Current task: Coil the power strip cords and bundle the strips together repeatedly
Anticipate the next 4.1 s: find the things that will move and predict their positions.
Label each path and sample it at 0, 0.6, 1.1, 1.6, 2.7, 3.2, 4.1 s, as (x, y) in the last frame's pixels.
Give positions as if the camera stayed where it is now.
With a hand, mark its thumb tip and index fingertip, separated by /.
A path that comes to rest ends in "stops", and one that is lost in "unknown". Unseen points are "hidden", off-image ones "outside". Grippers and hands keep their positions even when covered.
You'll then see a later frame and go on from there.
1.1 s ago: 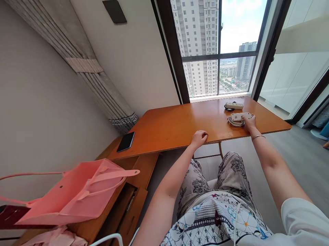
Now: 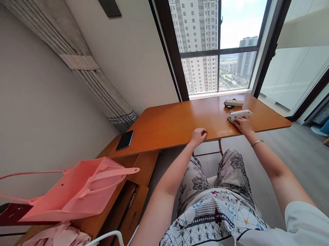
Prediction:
left hand: (206, 133)/(208, 133) (206, 133)/(207, 133) (206, 133)/(208, 133) (206, 133)/(208, 133) (205, 132)/(207, 131) (200, 131)/(201, 129) (200, 132)/(201, 130)
right hand: (232, 123)/(234, 122) (233, 120)/(234, 119) (241, 114)/(242, 109) (247, 114)/(250, 108) (231, 121)/(231, 115) (223, 127)/(222, 126) (231, 120)/(231, 114)

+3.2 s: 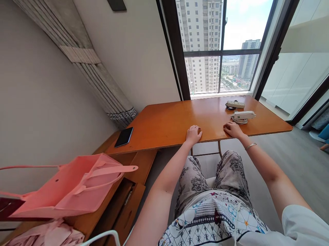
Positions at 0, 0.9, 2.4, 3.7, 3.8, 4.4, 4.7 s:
white power strip with blue sockets and white cord: (244, 115) (245, 115) (213, 116) (232, 106) (233, 107) (238, 109) (251, 108)
left hand: (201, 132)/(201, 130) (201, 132)/(202, 130) (202, 130)/(199, 125) (194, 127)/(197, 123) (196, 126)/(198, 125) (187, 130)/(194, 124) (180, 132)/(182, 128)
right hand: (224, 129)/(223, 128) (233, 122)/(232, 116) (215, 116)/(216, 117) (235, 106)/(237, 106) (237, 106)/(239, 107) (242, 107)/(245, 109) (255, 108)/(255, 110)

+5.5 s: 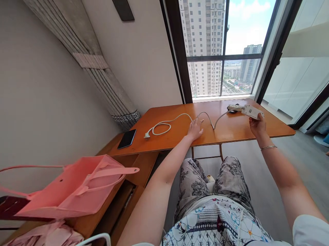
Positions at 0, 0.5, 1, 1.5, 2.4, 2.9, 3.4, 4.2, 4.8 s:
white power strip with blue sockets and white cord: (253, 112) (256, 115) (262, 117) (259, 114) stops
cream power strip with black cord: (236, 107) (236, 107) (236, 107) (236, 107) (236, 107) (226, 109) (219, 115) (218, 117) (233, 109)
left hand: (201, 129)/(201, 120) (199, 128)/(197, 124) (182, 121)/(183, 120) (182, 120)/(182, 124) (184, 122)/(184, 119) (200, 124)/(198, 119) (206, 125)/(207, 124) (203, 123)/(207, 119) (196, 120)/(196, 119)
right hand: (259, 112)/(255, 112) (263, 114)/(261, 116) (266, 116)/(268, 116) (261, 115)/(270, 112) (227, 115)/(229, 114) (212, 111)/(213, 115) (217, 121)/(214, 113) (220, 123)/(216, 116) (234, 116)/(233, 107)

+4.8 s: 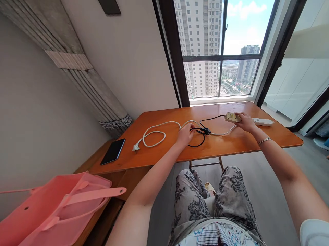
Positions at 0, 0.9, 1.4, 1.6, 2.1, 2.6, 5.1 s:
white power strip with blue sockets and white cord: (263, 122) (263, 122) (263, 122) (263, 122) (263, 122) (263, 121) (226, 135)
cream power strip with black cord: (236, 118) (269, 126) (272, 127) (272, 127) (272, 127) (273, 127) (229, 148)
left hand: (194, 129)/(194, 128) (145, 129)/(150, 131) unknown
right hand: (236, 123)/(235, 113) (273, 131)/(267, 124) (236, 126)/(234, 122) (215, 134)/(214, 127) (208, 138)/(207, 136) (204, 133)/(204, 130) unknown

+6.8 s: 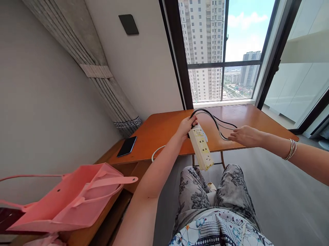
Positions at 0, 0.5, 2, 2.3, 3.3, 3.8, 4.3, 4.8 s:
white power strip with blue sockets and white cord: (203, 135) hidden (208, 142) (211, 142) (220, 143) (221, 143) (220, 148) (218, 145)
cream power strip with black cord: (201, 149) (210, 161) (201, 161) (206, 157) (203, 155) (202, 158) (197, 160) (197, 149)
right hand: (235, 137)/(231, 141) (206, 116)/(209, 121) (219, 129)/(210, 122) (216, 131)/(212, 121) (212, 123)/(215, 115) (213, 119)/(213, 121) (219, 118)/(213, 116) (209, 131)/(208, 117)

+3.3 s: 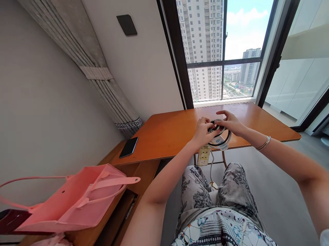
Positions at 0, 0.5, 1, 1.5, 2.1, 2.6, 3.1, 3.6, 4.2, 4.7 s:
white power strip with blue sockets and white cord: (221, 142) (222, 142) (222, 147) (219, 144) (216, 138) (229, 115) (245, 91) (244, 132) (214, 146) (204, 133)
cream power strip with black cord: (204, 154) (203, 158) (198, 159) (198, 148) (199, 142) (203, 122) (210, 93) (222, 142) (202, 151) (188, 144)
left hand: (220, 129)/(215, 132) (220, 130)/(218, 131) (215, 115)/(216, 119) (214, 104)/(212, 113) (211, 101)/(211, 106) (212, 156)/(216, 145) (214, 173)/(210, 176) (192, 127)/(193, 128) (205, 121)/(206, 118) (199, 132)/(194, 124)
right hand: (213, 123)/(216, 114) (213, 118)/(214, 120) (220, 117)/(214, 114) (210, 130)/(208, 116) (211, 105)/(211, 110) (237, 63)/(234, 75) (271, 40)/(268, 49) (229, 93)/(232, 99) (208, 113)/(207, 116) (201, 109)/(201, 111)

